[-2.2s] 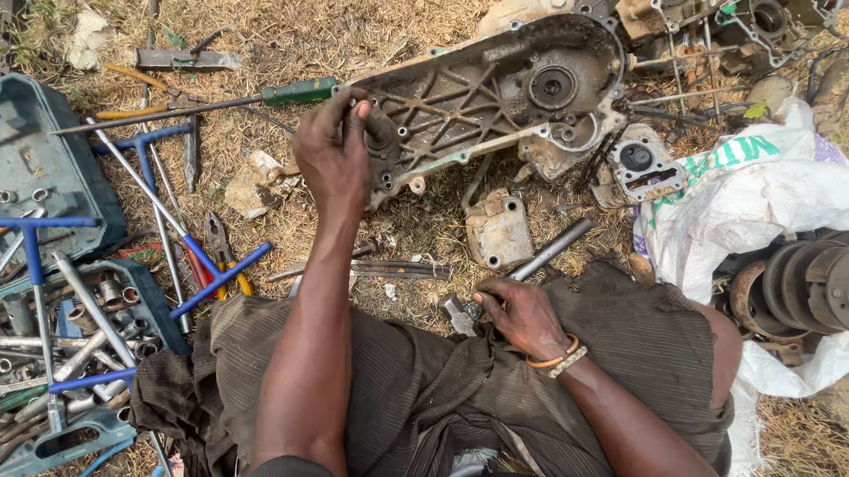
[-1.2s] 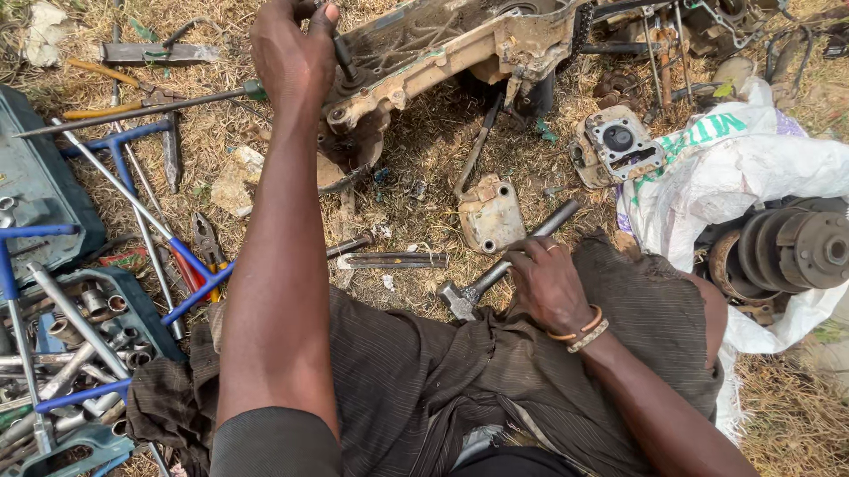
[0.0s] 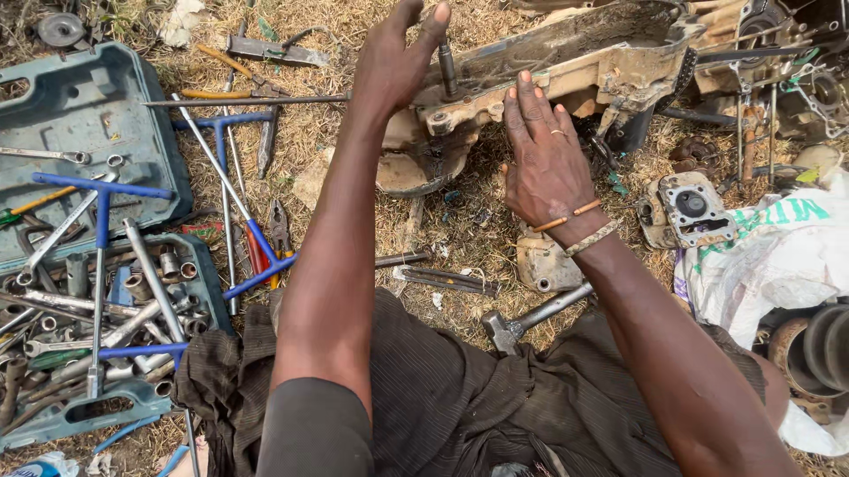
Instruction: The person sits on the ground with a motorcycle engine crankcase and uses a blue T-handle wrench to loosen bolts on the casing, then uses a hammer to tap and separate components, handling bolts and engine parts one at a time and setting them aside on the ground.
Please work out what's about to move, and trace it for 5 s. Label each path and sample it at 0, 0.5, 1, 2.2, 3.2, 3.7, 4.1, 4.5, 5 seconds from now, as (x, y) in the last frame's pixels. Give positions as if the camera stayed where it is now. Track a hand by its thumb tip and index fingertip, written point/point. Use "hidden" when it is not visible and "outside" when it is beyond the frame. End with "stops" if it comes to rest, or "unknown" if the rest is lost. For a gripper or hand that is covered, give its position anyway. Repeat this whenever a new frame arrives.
long tan engine crankcase: (557, 73) (561, 66) (573, 62) (583, 62) (592, 64) (585, 59) (579, 63) (575, 53) (557, 57)
steel-handled hammer: (550, 309) (553, 307) (572, 328) (491, 195) (487, 190) (556, 264) (475, 146) (621, 121) (603, 108)
round metal gearbox cover: (418, 162) (424, 161) (429, 158) (432, 174) (432, 173) (448, 168) stops
left hand: (455, 23)/outside (458, 15)/(451, 31) (466, 9)/(463, 23) (482, 27)/outside (490, 31)/(482, 36) (492, 17)/(473, 28) (493, 28)/(476, 40) stops
right hand: (519, 168)/(516, 88) (557, 318)/(539, 297) (557, 343)/(546, 323) (509, 216)/(521, 204) (499, 207)/(503, 196) (539, 266)/(537, 261) (522, 113)/(549, 116) (611, 191)/(645, 199) (599, 174)/(640, 154)

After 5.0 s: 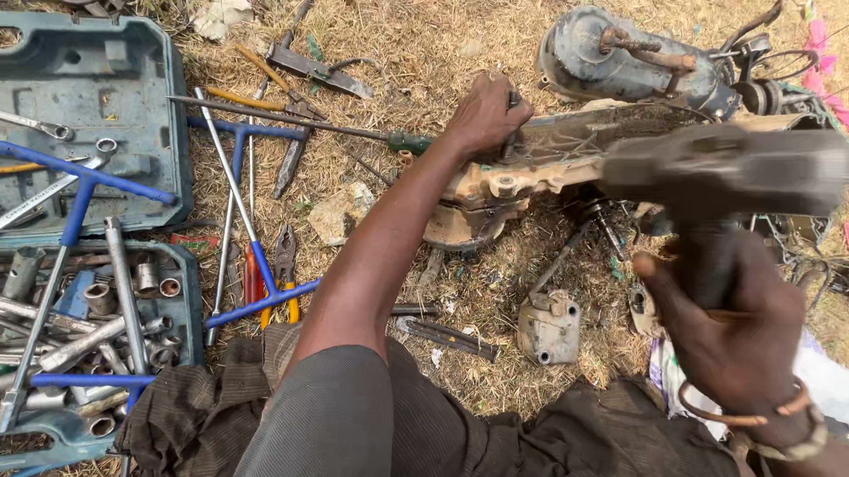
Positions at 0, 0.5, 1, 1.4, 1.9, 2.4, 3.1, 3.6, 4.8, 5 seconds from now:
long tan engine crankcase: (584, 146) (608, 166) (606, 242) (618, 268) (590, 297) (609, 290) stops
steel-handled hammer: (714, 245) (550, 375) (650, 452) (651, 420) (535, 255) (531, 228) (507, 244) (518, 219) (479, 288) (537, 203)
round metal gearbox cover: (464, 223) (452, 242) (436, 246) (452, 257) (460, 260) (476, 273) (474, 265) (472, 258) (476, 241) (479, 250)
left hand: (531, 103)/(511, 104) (531, 134)/(517, 139) (557, 309)/(547, 300) (562, 349)/(566, 334) (557, 369)/(531, 363) (549, 353)/(528, 359) (568, 352)/(544, 353) (568, 361)/(530, 359) (558, 347)/(537, 356) (564, 354)/(543, 346)
right hand: (646, 278)/(687, 270) (538, 397)/(554, 390) (624, 465)/(628, 419) (622, 416)/(643, 359) (514, 264)/(493, 243) (503, 237)/(501, 220) (503, 245)/(489, 227) (513, 224)/(503, 205) (476, 275)/(463, 254) (527, 201)/(522, 189)

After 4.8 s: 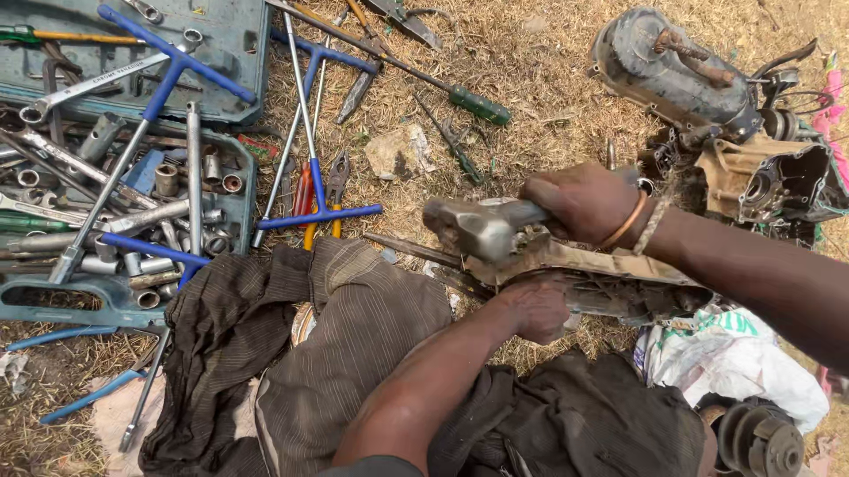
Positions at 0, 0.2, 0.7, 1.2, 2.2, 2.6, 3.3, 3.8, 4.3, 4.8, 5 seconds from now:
long tan engine crankcase: (610, 276) (616, 276) (619, 274) (605, 279) (640, 266) (647, 264) (671, 264) (656, 262) (651, 257) (642, 259) (644, 256)
steel-handled hammer: (550, 209) (596, 159) (599, 162) (598, 196) (538, 409) stops
round metal gearbox cover: (497, 212) (500, 220) (503, 225) (492, 229) (490, 221) (491, 225) (498, 205) (497, 197) stops
flat steel chisel bar with string: (458, 281) (458, 281) (458, 281) (458, 281) (458, 281) (458, 281) (458, 281) (458, 281) (458, 281) (458, 281) (456, 298)
square beige cylinder head cover: (576, 311) (576, 311) (576, 311) (576, 311) (576, 311) (576, 311) (576, 311) (576, 311) (552, 307) (607, 325) (607, 325)
left hand: (556, 319)/(535, 326) (562, 325)/(543, 316) (555, 316)/(553, 307) (563, 320)/(538, 317) (500, 201)/(477, 190) (500, 206)/(483, 209) (500, 179)/(477, 182) (512, 172)/(498, 170) (521, 153)/(500, 168) (517, 164)/(492, 183) (514, 163)/(498, 168)
right hand: (523, 220)/(517, 197) (571, 169)/(568, 157) (575, 179)/(566, 164) (582, 203)/(582, 195) (564, 326)/(575, 297) (579, 273)/(567, 250) (582, 261)/(577, 239) (621, 288)/(637, 283) (523, 327)/(586, 297) (484, 324)/(489, 301) (470, 332)/(482, 313)

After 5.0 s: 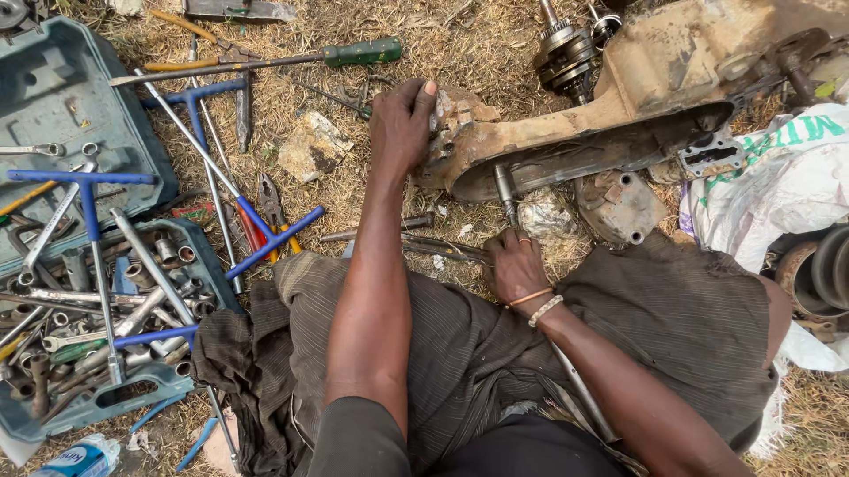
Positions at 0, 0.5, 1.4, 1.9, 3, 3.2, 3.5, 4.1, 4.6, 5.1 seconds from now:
steel-handled hammer: (568, 374) (568, 374) (550, 326) (556, 328) (842, 282) (764, 197) (840, 220) outside (740, 292) (603, 322)
round metal gearbox cover: (444, 122) (423, 123) stops
flat steel chisel bar with string: (444, 249) (477, 250) (285, 48) (414, 38) (489, 95) (502, 103) (509, 132) (508, 117) (527, 130) (350, 53)
left hand: (433, 84)/(430, 94) (531, 232)/(537, 202) (287, 32)/(294, 4) (395, 14)/outside (572, 77)/(546, 86) (585, 70)/(560, 77) (597, 101)/(563, 119) (603, 96)/(581, 111) (608, 107)/(593, 89) (399, 40)/(383, 69)
right hand: (488, 269)/(492, 246) (514, 258)/(523, 245) (543, 340)/(555, 305) (543, 315)/(532, 303) (810, 130)/outside (684, 191)/(734, 128) outside (839, 211)/outside outside (587, 340)/(589, 331)

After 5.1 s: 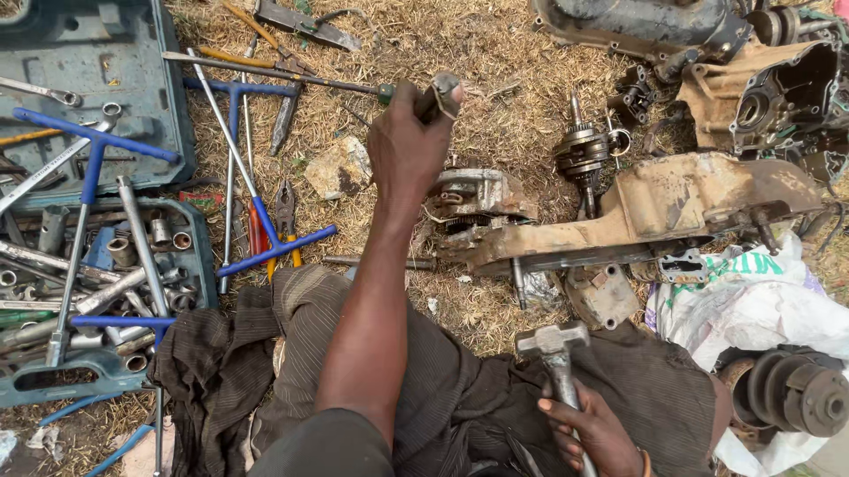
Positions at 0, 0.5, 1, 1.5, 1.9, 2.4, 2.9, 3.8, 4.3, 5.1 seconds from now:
steel-handled hammer: (568, 397) (532, 380) (533, 374) (522, 373) (523, 367) (526, 373) (536, 381) (577, 472) stops
round metal gearbox cover: (478, 195) (495, 195) (494, 193) (433, 121) (460, 114) (477, 143) stops
flat steel chisel bar with string: (427, 109) (335, 164) stops
small dark green screwdriver: (358, 119) (358, 119) (358, 119) (358, 119) (358, 119) (358, 119) (358, 119) (416, 121) (526, 275) (336, 242)
left hand: (454, 104)/(430, 122) (492, 194)/(482, 182) (484, 179)/(474, 178) (412, 114)/(398, 116) (475, 108)/(468, 103) (403, 153)/(419, 151) (392, 151)/(409, 136) (370, 165)/(357, 132) (501, 284)/(520, 267) (310, 275)/(340, 261)
right hand: (551, 412)/(552, 403) (510, 382)/(527, 343) (509, 376)/(521, 346) (501, 383)/(516, 349) (505, 369)/(520, 340) (501, 363)/(515, 337) (498, 357)/(512, 330) (492, 328)/(490, 298) (525, 295)/(529, 264) (498, 317)/(494, 298)

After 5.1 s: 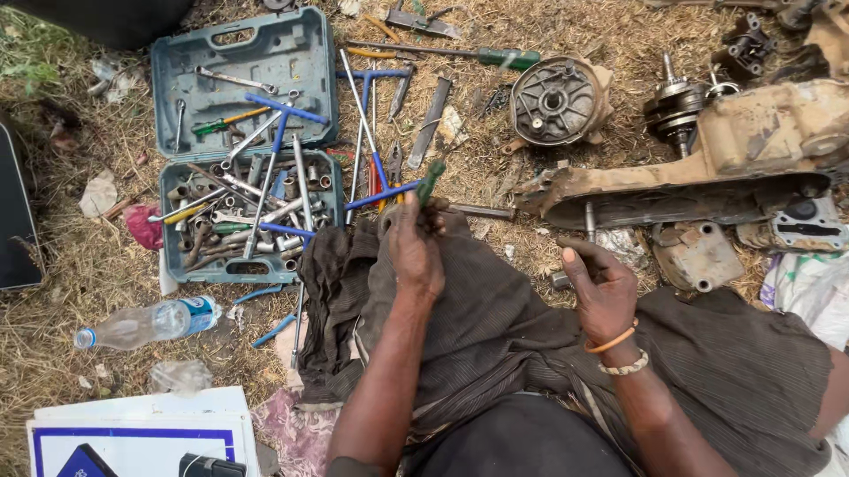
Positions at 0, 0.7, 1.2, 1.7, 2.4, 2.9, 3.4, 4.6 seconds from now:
long tan engine crankcase: (696, 166) (696, 166) (696, 166) (696, 166) (696, 166) (708, 192) (722, 231) (720, 242)
steel-handled hammer: (574, 311) (613, 352) (593, 340) stops
left hand: (407, 203)/(431, 197) (337, 284)/(325, 281) (464, 395)/(442, 370) (353, 438)/(356, 424) (499, 164)/(495, 160) (487, 146)/(486, 144) (492, 154)/(491, 150) (594, 233)/(571, 237)
right hand: (566, 254)/(565, 240) (593, 300)/(587, 289) (554, 340)/(552, 328) (544, 381)/(542, 371) (609, 251)/(613, 242) (686, 146)/(771, 73) (728, 210)/(776, 175) (727, 235)/(777, 198)

